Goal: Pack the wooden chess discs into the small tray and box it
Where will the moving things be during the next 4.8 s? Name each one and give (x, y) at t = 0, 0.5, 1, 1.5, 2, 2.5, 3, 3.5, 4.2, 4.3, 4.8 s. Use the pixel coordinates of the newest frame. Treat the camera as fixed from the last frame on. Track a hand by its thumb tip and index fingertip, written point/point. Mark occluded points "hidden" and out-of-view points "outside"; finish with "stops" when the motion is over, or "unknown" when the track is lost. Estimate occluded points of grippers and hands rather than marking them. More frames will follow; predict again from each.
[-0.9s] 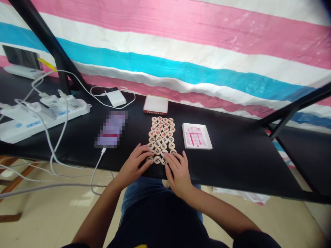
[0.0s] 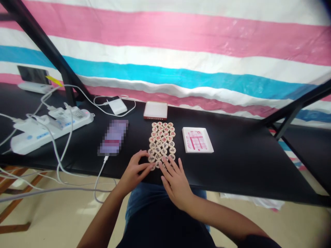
left hand: (150, 167)/(155, 165) (156, 164)/(148, 142) (160, 150)/(151, 133) (161, 147)/(153, 133) (163, 148)/(168, 139) (164, 144)/(168, 136) (165, 140)/(168, 132) (159, 133)/(161, 125) (159, 128)/(163, 122) (157, 127)/(161, 123) (155, 129)/(158, 128)
right hand: (165, 179)/(158, 164) (166, 158)/(173, 142) (168, 149)/(174, 136) (171, 149)/(174, 136) (166, 150)/(167, 138) (171, 141)/(169, 133) (174, 138)/(170, 129) (164, 132)/(162, 124) (166, 130)/(166, 122) (166, 130)/(165, 122) (161, 134)/(158, 127)

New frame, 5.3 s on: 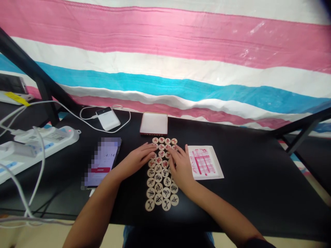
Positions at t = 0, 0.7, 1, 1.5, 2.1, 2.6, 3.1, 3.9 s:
left hand: (155, 155)/(160, 149) (155, 159)/(160, 156) (158, 161)/(164, 155) (154, 163)/(157, 161) (153, 165)/(158, 163) (159, 170)/(164, 167) (155, 168)/(161, 165) (153, 166)/(159, 164)
right hand: (172, 158)/(165, 150) (170, 163)/(162, 155) (170, 164)/(161, 156) (179, 160)/(172, 159) (167, 173)/(156, 166) (172, 170)/(163, 165) (176, 168)/(167, 163) (174, 171)/(165, 165)

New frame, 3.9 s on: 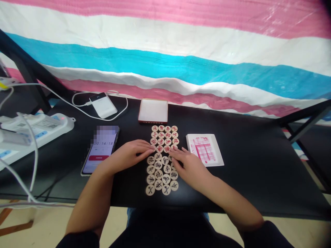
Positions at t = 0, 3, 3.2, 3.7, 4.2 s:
right hand: (174, 159)/(165, 153) (175, 183)/(167, 174) (169, 197)/(157, 184) (175, 198)/(163, 190) (185, 191)/(172, 178)

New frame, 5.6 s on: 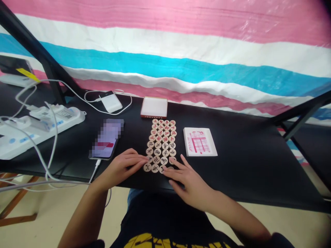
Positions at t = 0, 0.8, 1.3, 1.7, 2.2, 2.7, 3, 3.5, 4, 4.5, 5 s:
left hand: (143, 165)/(150, 161) (159, 153)/(167, 140) (168, 168)/(179, 163) (166, 171)/(178, 166) (170, 170)/(181, 164) (153, 174)/(157, 145) (158, 175)/(164, 148) (163, 172)/(175, 155) (154, 123)/(154, 126) (152, 127)/(151, 129) (151, 128)/(151, 130)
right hand: (175, 182)/(162, 175) (213, 132)/(213, 129) (213, 134)/(214, 131) (214, 135)/(215, 131) (215, 136)/(215, 132) (215, 136)/(216, 132) (216, 137)/(216, 133) (210, 139)/(212, 136) (214, 138)/(217, 135) (199, 138)/(206, 134) (199, 138)/(200, 137)

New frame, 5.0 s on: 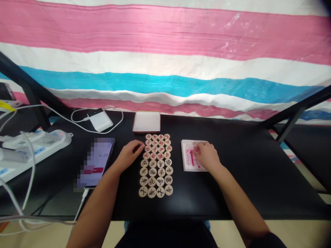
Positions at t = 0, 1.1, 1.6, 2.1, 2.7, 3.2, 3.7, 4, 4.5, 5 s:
folded pink-printed chessboard sheet: (194, 156) (181, 128) stops
wooden chess disc with red character: (167, 136) (167, 136) (167, 136) (167, 136) (167, 136) (167, 136) (167, 136) (167, 136) (166, 137) (180, 145)
right hand: (195, 151)/(196, 150) (191, 120)/(193, 119) (210, 146)/(211, 153) (206, 147)/(207, 155) (218, 147)/(217, 153) (219, 147)/(218, 153) (218, 142)/(216, 149) (175, 136)/(174, 137) (166, 136)/(167, 135) (183, 146)/(183, 144)

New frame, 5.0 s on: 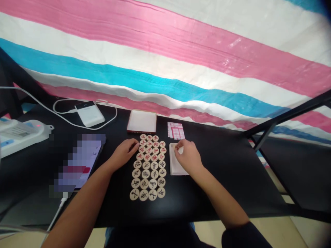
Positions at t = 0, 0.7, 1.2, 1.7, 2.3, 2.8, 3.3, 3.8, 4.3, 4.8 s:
wooden chess disc with red character: (162, 144) (162, 144) (162, 144) (164, 142) (163, 143) (182, 149) (178, 149) (176, 147) stops
right hand: (178, 148)/(178, 147) (176, 150)/(173, 147) (162, 144)/(163, 142) (166, 142)/(166, 140) (164, 144)/(164, 143) (184, 151)/(184, 149) (177, 154)/(177, 149) (172, 150)/(176, 145) (175, 148)/(176, 143) (172, 147)/(171, 144)

